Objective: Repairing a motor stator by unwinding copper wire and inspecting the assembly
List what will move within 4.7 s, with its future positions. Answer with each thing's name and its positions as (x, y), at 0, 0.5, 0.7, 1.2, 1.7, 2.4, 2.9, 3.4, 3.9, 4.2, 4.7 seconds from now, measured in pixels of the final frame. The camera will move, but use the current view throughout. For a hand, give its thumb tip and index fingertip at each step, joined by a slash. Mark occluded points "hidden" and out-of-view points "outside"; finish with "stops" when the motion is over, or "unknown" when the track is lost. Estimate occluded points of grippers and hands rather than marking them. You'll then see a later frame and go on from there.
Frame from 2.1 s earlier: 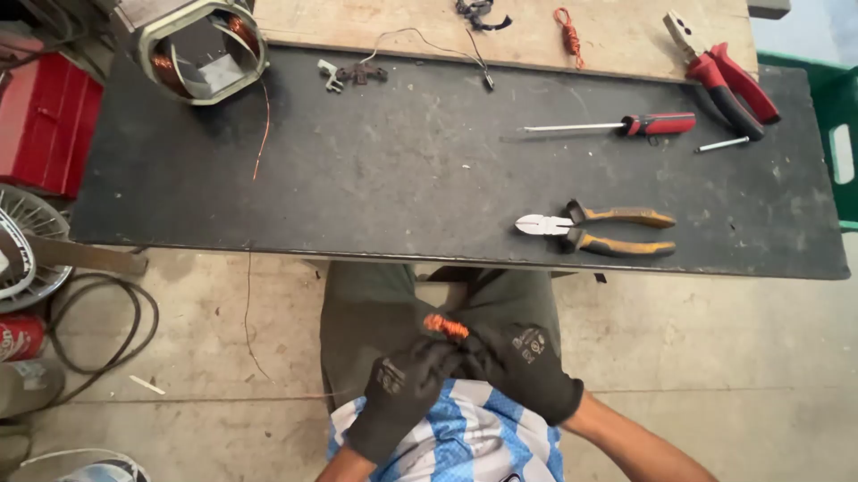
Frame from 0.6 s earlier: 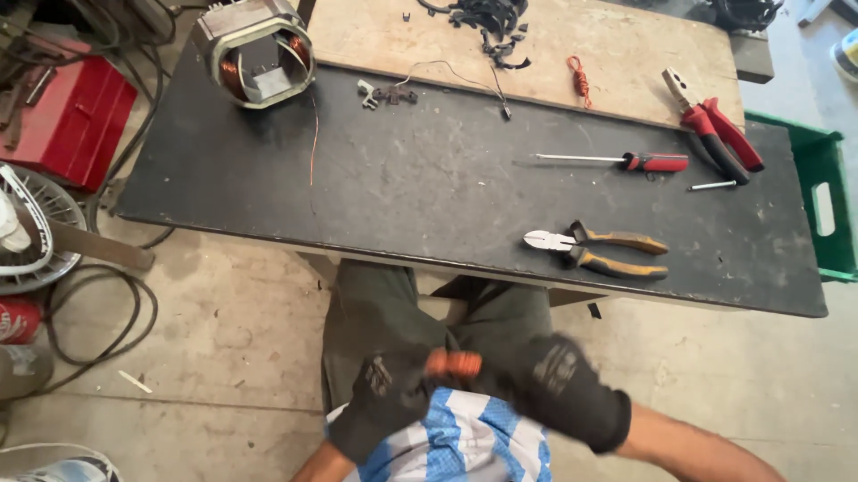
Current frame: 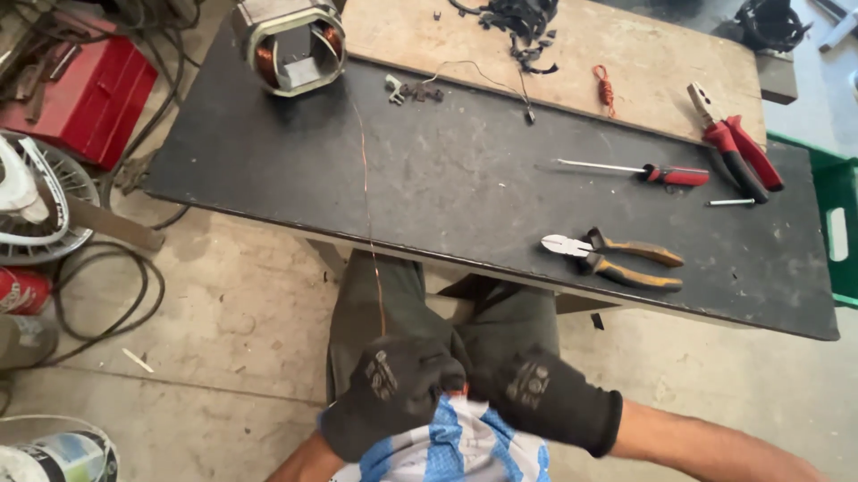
coiled copper wire bundle: (457, 388) (457, 352) (454, 331) (446, 315) (421, 287) (404, 223) (389, 161) (373, 109) (356, 79) (361, 125) (353, 129)
left hand: (433, 384)/(455, 386) (423, 371)/(434, 355) (445, 372)/(467, 342) (427, 328)/(422, 311) (386, 300)/(416, 270) (392, 213)/(389, 213) (371, 174)/(368, 176) (370, 140)/(354, 144) (357, 124)/(339, 114) (351, 113)/(328, 98) (333, 113)/(332, 115)
right hand: (492, 396)/(478, 388) (506, 348)/(482, 301) (493, 349)/(486, 334) (493, 322)/(486, 312) (486, 287)/(473, 282) (435, 247)/(434, 231) (443, 168)/(443, 174) (408, 140)/(407, 138) (387, 102)/(396, 103) (383, 118)/(380, 113) (384, 143)/(367, 124)

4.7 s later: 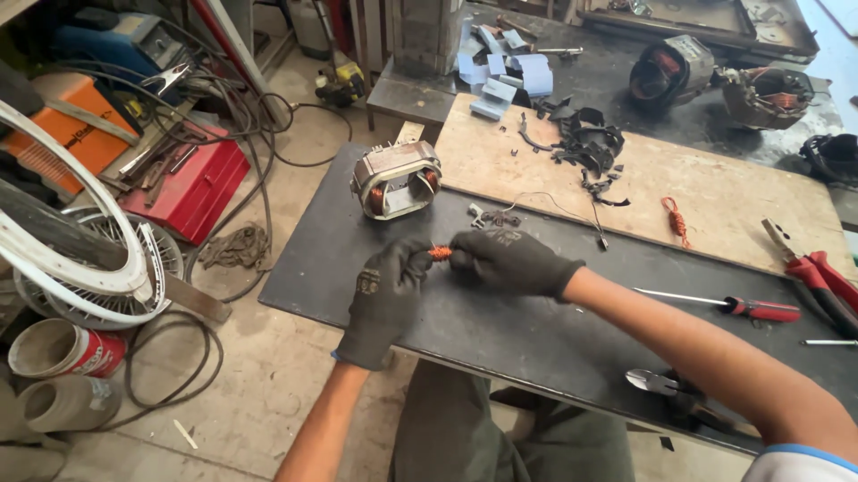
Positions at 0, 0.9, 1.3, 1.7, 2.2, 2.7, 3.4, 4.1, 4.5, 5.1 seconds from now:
metal motor stator with copper windings: (397, 179) (415, 162) (414, 188) (406, 179) (453, 261) (475, 328) (472, 314) (466, 310) (461, 302) (458, 298)
coiled copper wire bundle: (440, 253) hidden hidden hidden hidden hidden hidden hidden (502, 365) (486, 366)
left hand: (427, 243)/(423, 241) (457, 128)/(417, 124) (446, 144)/(419, 159) (436, 136)/(417, 149) (491, 217)/(459, 224) (559, 304)/(495, 287) (495, 275)/(490, 256) (468, 254)/(493, 259) (465, 291)/(481, 272) (477, 275)/(476, 262)
right hand: (466, 266)/(450, 246) (429, 228)/(437, 249) (459, 209)/(457, 242) (443, 210)/(435, 247) (497, 320)/(501, 381) (530, 370)/(533, 355) (461, 375)/(476, 359) (491, 356)/(499, 337) (487, 333)/(496, 322) (472, 335)/(479, 324)

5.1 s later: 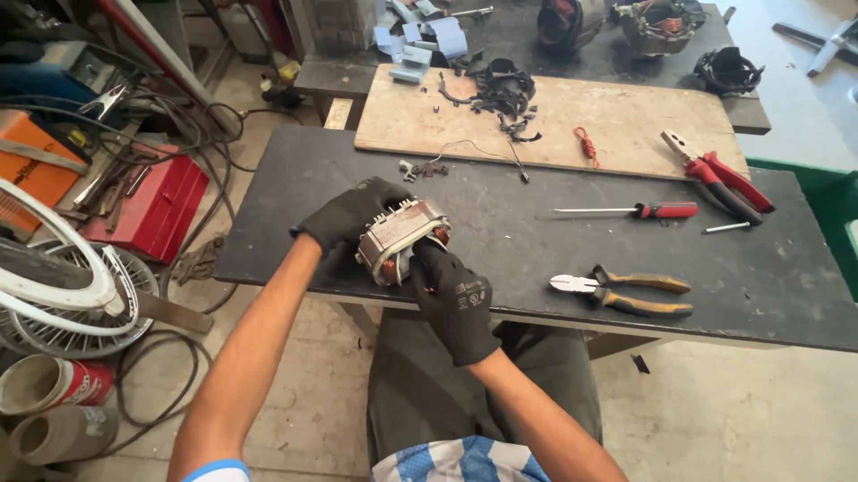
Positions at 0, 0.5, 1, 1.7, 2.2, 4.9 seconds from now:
metal motor stator with copper windings: (402, 241) (402, 238) (428, 248) (404, 242) (406, 242) (398, 244)
coiled copper wire bundle: (430, 289) (448, 316) (470, 348) (444, 309) (524, 334) (389, 475)
left hand: (416, 218)/(416, 209) (401, 192)/(408, 187) (445, 274)/(440, 223) (408, 232)/(398, 216) (410, 236)/(397, 215) (388, 228)/(407, 199)
right hand: (413, 265)/(419, 254) (408, 260)/(417, 261) (456, 323)/(445, 307) (439, 287)/(437, 274) (505, 302)/(486, 296) (373, 468)/(336, 431)

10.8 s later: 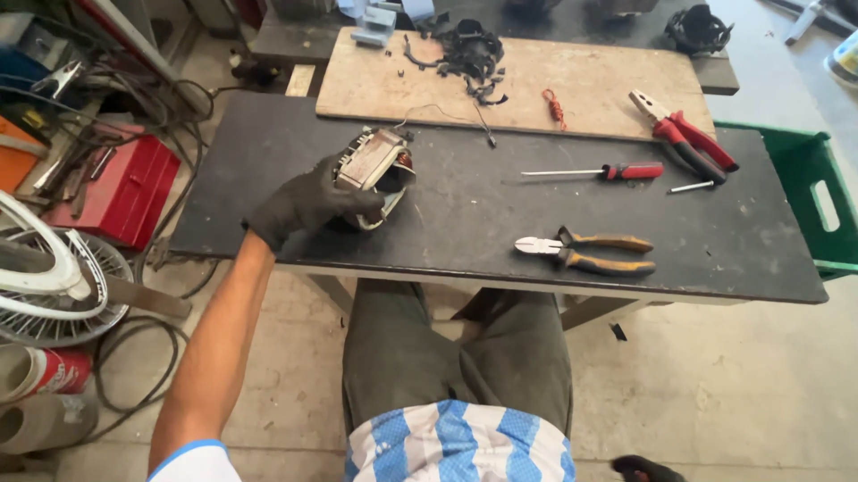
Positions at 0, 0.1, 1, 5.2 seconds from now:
metal motor stator with copper windings: (373, 174) (373, 175) (370, 170) (294, 129)
coiled copper wire bundle: hidden (614, 466) (410, 255) hidden
left hand: (383, 201)/(384, 169) (382, 201)/(390, 165) (387, 203)/(383, 168) (293, 112)/(260, 102)

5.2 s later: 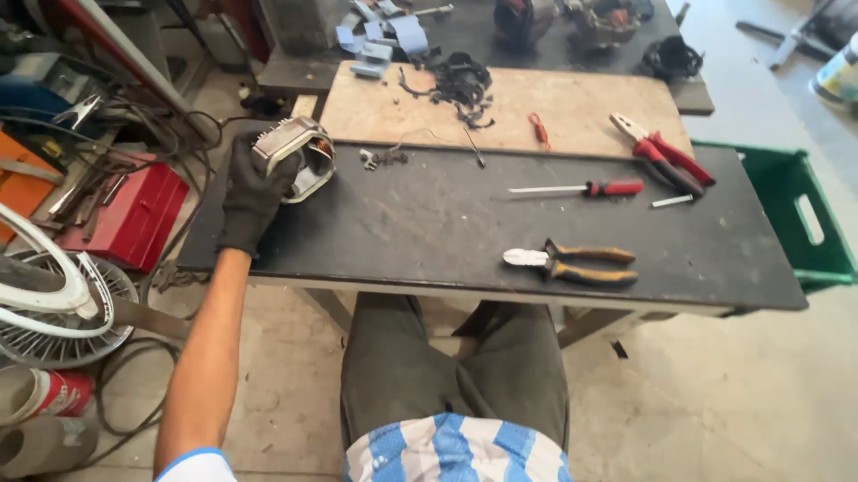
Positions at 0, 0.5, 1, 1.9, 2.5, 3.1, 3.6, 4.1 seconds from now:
coiled copper wire bundle: hidden hidden hidden (469, 382) (459, 365) (464, 396) (453, 380) (466, 474)
left hand: (293, 144)/(264, 135) (306, 157)/(273, 145) outside/(663, 449) (464, 403)/(464, 411) (459, 403)/(473, 390) (439, 396)/(464, 389) (442, 405)/(456, 412) (449, 396)/(455, 411)

